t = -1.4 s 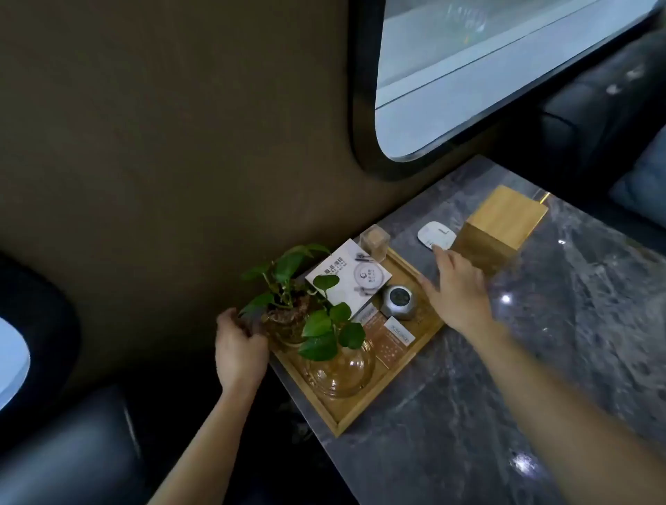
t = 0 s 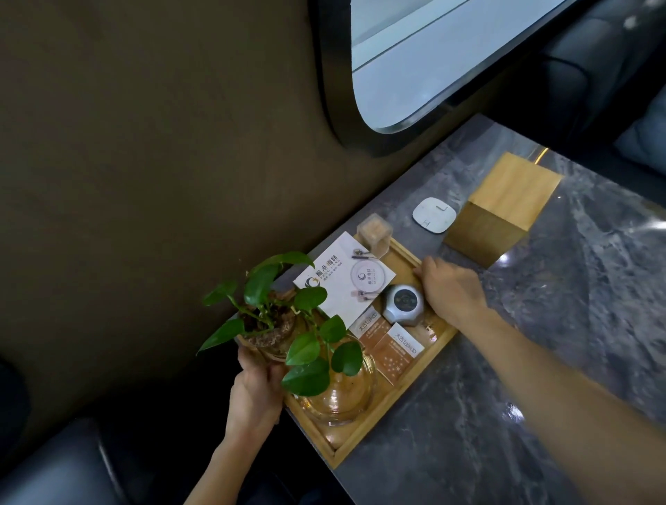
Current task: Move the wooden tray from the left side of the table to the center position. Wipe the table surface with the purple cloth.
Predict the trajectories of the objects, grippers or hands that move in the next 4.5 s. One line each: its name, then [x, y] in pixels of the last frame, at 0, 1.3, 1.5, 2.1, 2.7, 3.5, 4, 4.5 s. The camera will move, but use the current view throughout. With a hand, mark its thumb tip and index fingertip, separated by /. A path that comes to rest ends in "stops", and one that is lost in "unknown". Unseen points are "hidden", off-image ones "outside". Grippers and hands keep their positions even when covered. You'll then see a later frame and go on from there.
wooden tray with plant and small items: [352, 344] [528, 417] [533, 395] [536, 376] [549, 377] stops
purple cloth: hidden outside outside outside outside outside outside [471, 472]
left hand: [274, 369]/[254, 354] [438, 381]/[427, 375] [444, 366]/[429, 350] [455, 346]/[430, 328] [458, 362]/[439, 349] [490, 465]/[438, 376] [428, 429]/[394, 362] [341, 365]/[310, 327]
right hand: [417, 269]/[433, 280] [651, 382]/[652, 393] [656, 360]/[656, 369] [653, 345]/[653, 353] outside outside [600, 498]/[616, 467] [446, 412]/[448, 379]

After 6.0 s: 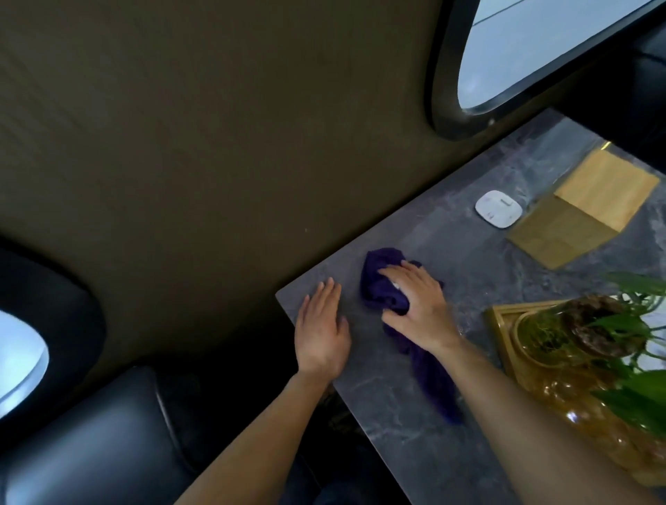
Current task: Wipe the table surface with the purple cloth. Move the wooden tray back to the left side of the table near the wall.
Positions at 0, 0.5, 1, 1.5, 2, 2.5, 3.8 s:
purple cloth: [404, 318] [431, 316] [373, 334] [363, 460] outside outside outside
left hand: [338, 307]/[336, 283] [330, 303]/[322, 271] [321, 302]/[324, 272] [347, 305]/[327, 270] [468, 375]/[441, 320] [479, 372]/[452, 322] [520, 361]/[488, 340]
right hand: [383, 313]/[381, 275] [416, 289]/[423, 259] [356, 338]/[364, 306] [344, 481]/[331, 434] outside/[563, 475] outside outside

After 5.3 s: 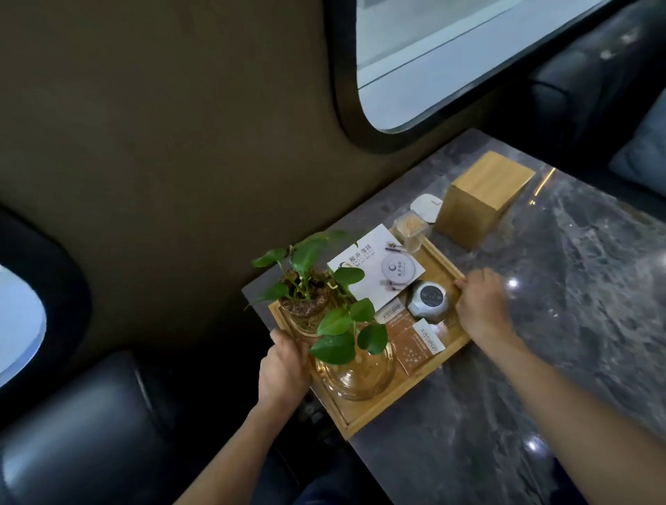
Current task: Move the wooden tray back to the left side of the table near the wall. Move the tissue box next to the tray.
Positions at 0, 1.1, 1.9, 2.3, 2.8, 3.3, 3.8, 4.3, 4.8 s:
wooden tray with plant and small items: [373, 325] [343, 302] [329, 281] stops
wooden tissue box: [483, 199] [483, 199] [483, 199] [483, 199] [483, 199] [483, 199] [484, 192] [468, 202] [465, 210]
left hand: [303, 339]/[293, 348] [354, 380]/[262, 332] [330, 357]/[266, 304] [326, 351]/[265, 303] [412, 267]/[392, 259] [482, 164]/[458, 158] [470, 170]/[473, 181] [460, 170]/[463, 187] [447, 180]/[438, 177]
right hand: [466, 284]/[473, 290] [407, 318]/[423, 255] [388, 301]/[407, 243] [389, 300]/[407, 243] [439, 256]/[447, 248] [523, 177]/[550, 174] [492, 157]/[528, 165] [449, 177]/[447, 172] [509, 176]/[529, 169]

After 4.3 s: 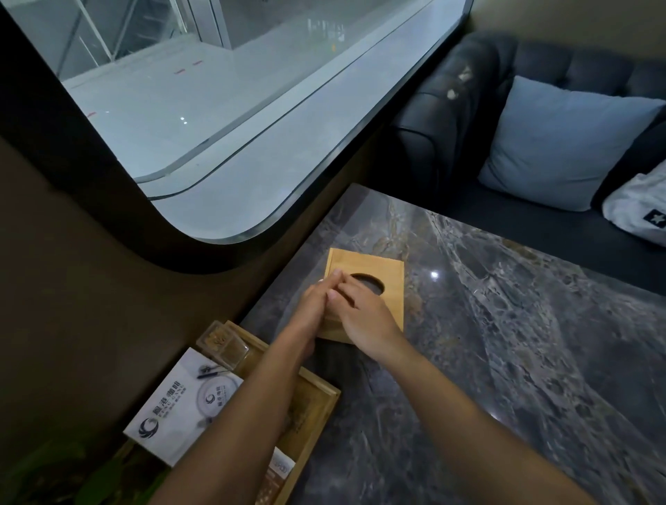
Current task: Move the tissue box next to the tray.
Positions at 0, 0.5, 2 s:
wooden tissue box: [363, 296] [363, 300] [286, 301]
left hand: [342, 268]/[352, 278] [331, 277]/[323, 268] [308, 319]/[251, 291]
right hand: [330, 285]/[328, 271] [396, 261]/[414, 243] [320, 291]/[323, 278]

